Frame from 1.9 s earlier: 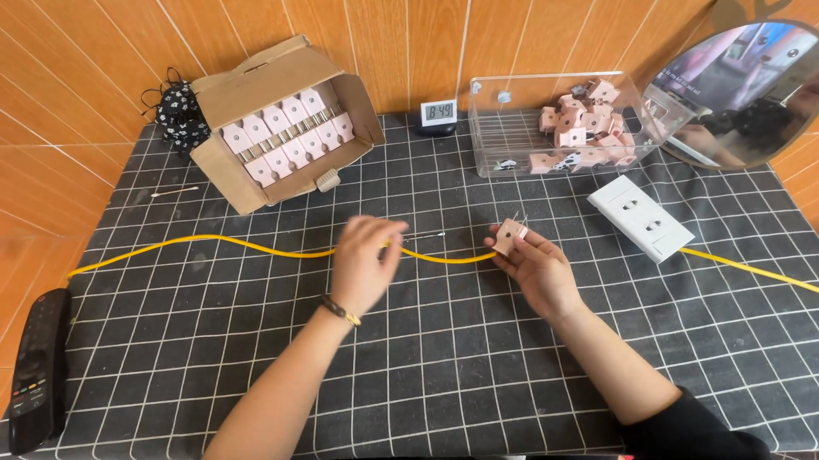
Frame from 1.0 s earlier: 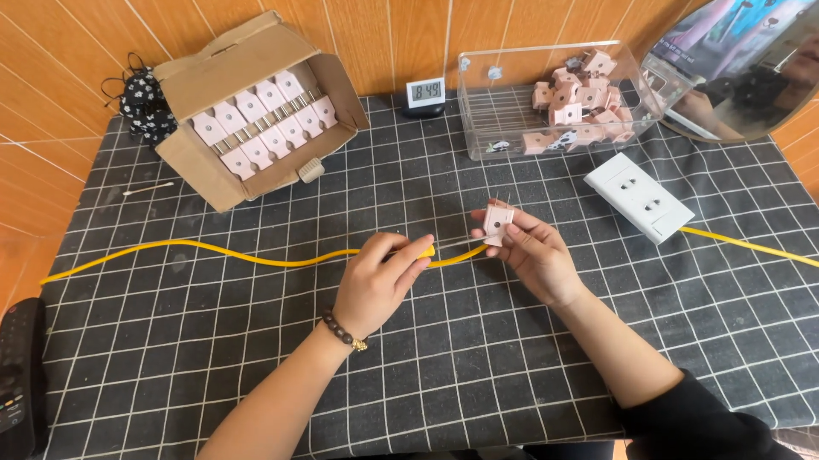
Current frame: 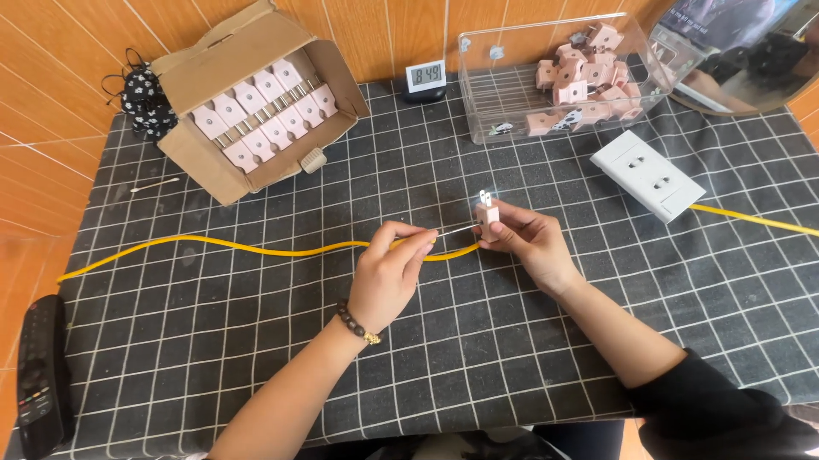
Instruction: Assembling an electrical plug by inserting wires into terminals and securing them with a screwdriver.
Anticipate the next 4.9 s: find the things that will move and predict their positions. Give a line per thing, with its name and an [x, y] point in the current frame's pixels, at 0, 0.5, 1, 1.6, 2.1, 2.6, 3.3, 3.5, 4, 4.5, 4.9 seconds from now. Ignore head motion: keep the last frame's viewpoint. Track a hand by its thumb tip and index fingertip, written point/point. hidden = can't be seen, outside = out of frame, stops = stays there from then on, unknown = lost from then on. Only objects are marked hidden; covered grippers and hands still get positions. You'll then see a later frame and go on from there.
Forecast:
yellow-handled screwdriver: [427, 236] [436, 234] [443, 243] [440, 244] [435, 235] [431, 240] [443, 242] [447, 242] [440, 244] [429, 230] [436, 230]
pink plug body shell: [488, 221] [499, 208] [500, 213] [496, 216] [500, 210] [500, 218] [506, 208] [504, 210] stops
left hand: [424, 247]/[435, 232] [430, 248]/[437, 225] [433, 254]/[445, 238] [429, 254]/[443, 241] [432, 250]/[430, 214] [416, 233]/[431, 237] [433, 255]/[444, 237] [434, 258]/[446, 240] [432, 251]/[440, 236] [413, 235]/[427, 222] [419, 241]/[435, 217]
right hand: [490, 225]/[486, 199] [507, 209]/[494, 187] [516, 209]/[486, 188] [507, 215]/[489, 194] [501, 209]/[498, 186] [498, 218]/[494, 195] [520, 206]/[494, 184] [516, 208]/[492, 185] [502, 221]/[497, 192] stops

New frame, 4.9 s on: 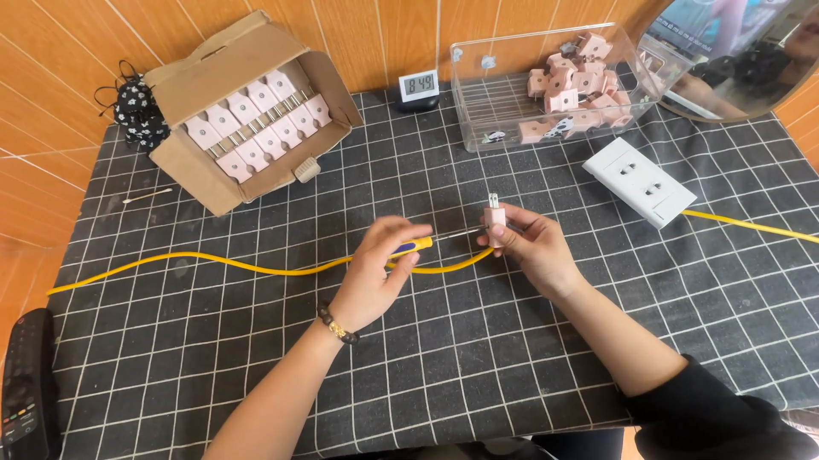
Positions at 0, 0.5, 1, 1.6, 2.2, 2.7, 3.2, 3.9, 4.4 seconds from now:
left hand: [412, 251]/[427, 227] [412, 249]/[423, 231] [405, 241]/[418, 240] [411, 244]/[419, 225] [405, 242]/[412, 243] [413, 252]/[423, 233] [403, 242]/[415, 235] [405, 240]/[416, 238] [422, 255]/[421, 236]

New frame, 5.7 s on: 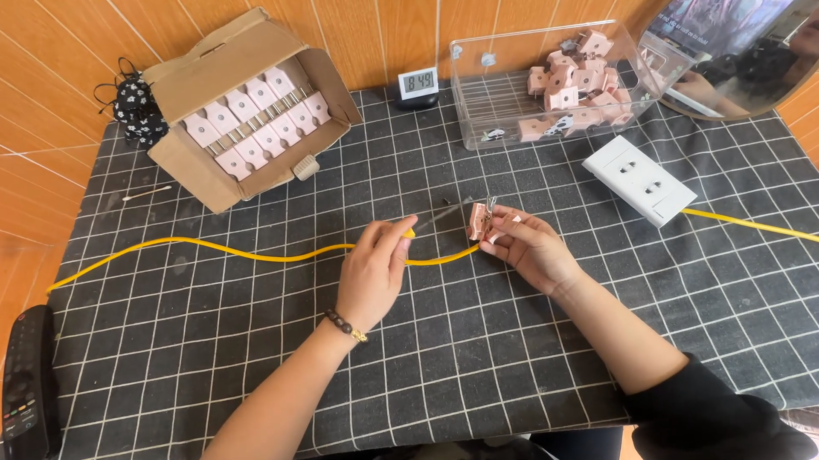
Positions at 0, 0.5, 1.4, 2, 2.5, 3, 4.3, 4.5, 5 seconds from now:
yellow-handled screwdriver: [412, 233] [437, 303] [420, 280] [424, 246] [427, 244] [420, 246] [439, 283] stops
pink plug body shell: [479, 222] [496, 232] [513, 210] stops
pink plug cover shell: [496, 230] [510, 228] [541, 211] stops
metal plug prong: hidden hidden [493, 213] [489, 223] [490, 223] [487, 224] [478, 216] [477, 210] [464, 224]
metal plug prong: hidden hidden [504, 208] [500, 216] [497, 218] hidden [494, 217] [491, 219] [490, 226]
left hand: [404, 241]/[414, 219] [443, 284]/[444, 275] [438, 271]/[427, 254] [418, 256]/[425, 237] [412, 250]/[434, 231] [408, 242]/[420, 235] [427, 285]/[435, 270] [427, 282]/[434, 266] [441, 295]/[447, 267]
right hand: [498, 221]/[487, 211] [482, 233]/[477, 210] [492, 219]/[490, 213] [501, 215]/[493, 210] [495, 222]/[489, 219] [490, 227]/[487, 223] [494, 215]/[493, 211] [494, 216]/[493, 211] [489, 227]/[481, 223]

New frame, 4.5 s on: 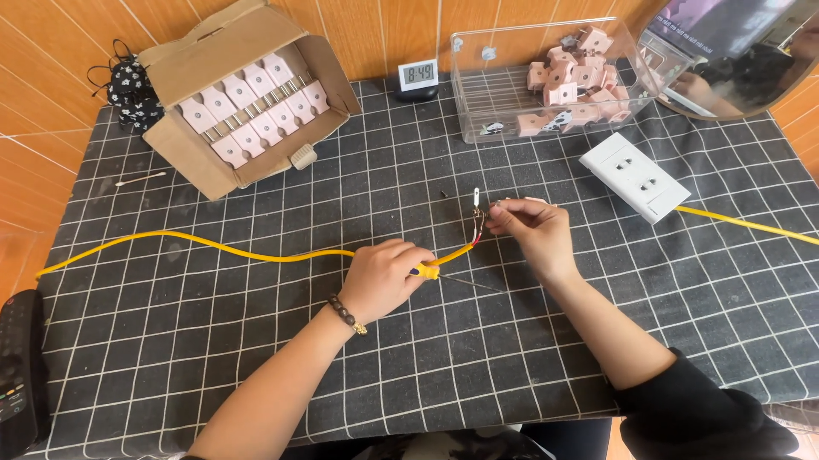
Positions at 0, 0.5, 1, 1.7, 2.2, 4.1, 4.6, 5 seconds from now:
yellow-handled screwdriver: [434, 272] [433, 277] [415, 237] [420, 245] [421, 236] hidden hidden hidden
yellow cable with stripped end: [256, 257] [257, 261] [255, 261] [258, 261] [256, 258] [220, 229] stops
metal plug prong: [476, 203] [464, 217] stops
left hand: [424, 274]/[432, 258] [438, 287]/[445, 259] [411, 242]/[418, 228] [417, 243]/[421, 238] [411, 244]/[421, 225] unknown
right hand: [493, 209]/[492, 204] [487, 220]/[479, 216] [492, 217]/[482, 217] [490, 219]/[488, 220] [490, 215]/[486, 214] [508, 205]/[503, 211] [508, 207]/[504, 213] [504, 210]/[497, 215]

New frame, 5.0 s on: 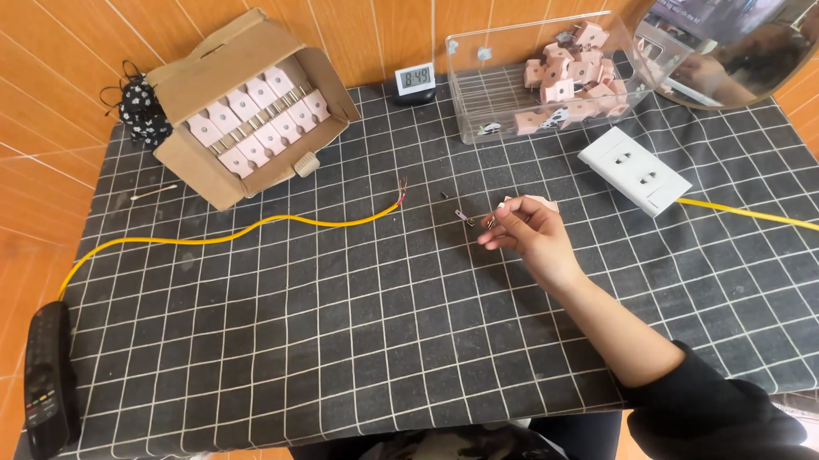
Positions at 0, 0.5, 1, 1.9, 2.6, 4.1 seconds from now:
yellow-handled screwdriver: hidden [438, 292] [416, 276] [419, 285] [411, 271] [430, 244]
pink plug body shell: [504, 205] [504, 205] [504, 205] [460, 267] [463, 258] [499, 216]
pink plug cover shell: [546, 203] [546, 203] [532, 205] [514, 207] stops
metal plug prong: [490, 220] [464, 268] [455, 260] [455, 262] [446, 253] [486, 204]
right hand: [498, 208]/[492, 213] [466, 263]/[458, 259] [535, 218]/[531, 185] [452, 275]/[445, 280] [456, 262]/[447, 260] [489, 220]/[489, 208]

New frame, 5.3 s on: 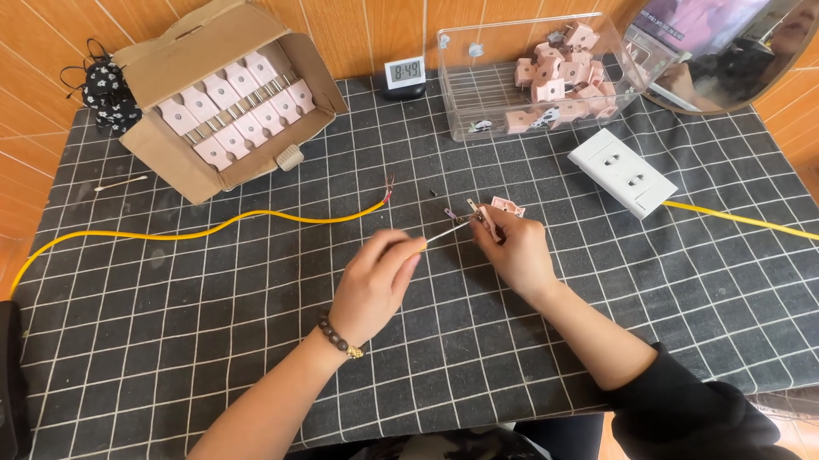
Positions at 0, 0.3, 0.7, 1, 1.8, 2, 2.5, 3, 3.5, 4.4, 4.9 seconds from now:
yellow-handled screwdriver: [424, 243] [421, 246] [420, 243] [412, 234] [389, 263] [387, 276] [402, 282] [384, 227] [411, 227] [416, 240] [416, 239]
pink plug body shell: [489, 222] [487, 225] [493, 218] [489, 217] [468, 242] [457, 256] [451, 268] [480, 224] [495, 208] [486, 215] [486, 217]
metal plug prong: [450, 215] [450, 215] [450, 215] [450, 215] [422, 243] [428, 251] [436, 267] [470, 212] [489, 189] [472, 201] [472, 204]
metal plug prong: [475, 210] [473, 211] [479, 204] [486, 198] [465, 220] [449, 236] [439, 253] [480, 206] [499, 187] [479, 199] [478, 201]
left hand: [414, 255]/[423, 242] [414, 253]/[418, 240] [418, 252]/[419, 234] [414, 241]/[412, 226] [407, 244]/[416, 234] [413, 249]/[421, 242] [425, 259]/[434, 251] [397, 235]/[382, 206] [406, 242]/[409, 221] [402, 247]/[417, 237] [405, 248]/[414, 237]
right hand: [478, 229]/[478, 222] [476, 229]/[477, 223] [479, 222]/[482, 226] [487, 200]/[475, 214] [461, 229]/[447, 250] [449, 249]/[441, 264] [442, 266]/[433, 277] [473, 216]/[462, 222] [490, 201]/[481, 197] [474, 219]/[470, 214] [473, 222]/[470, 219]

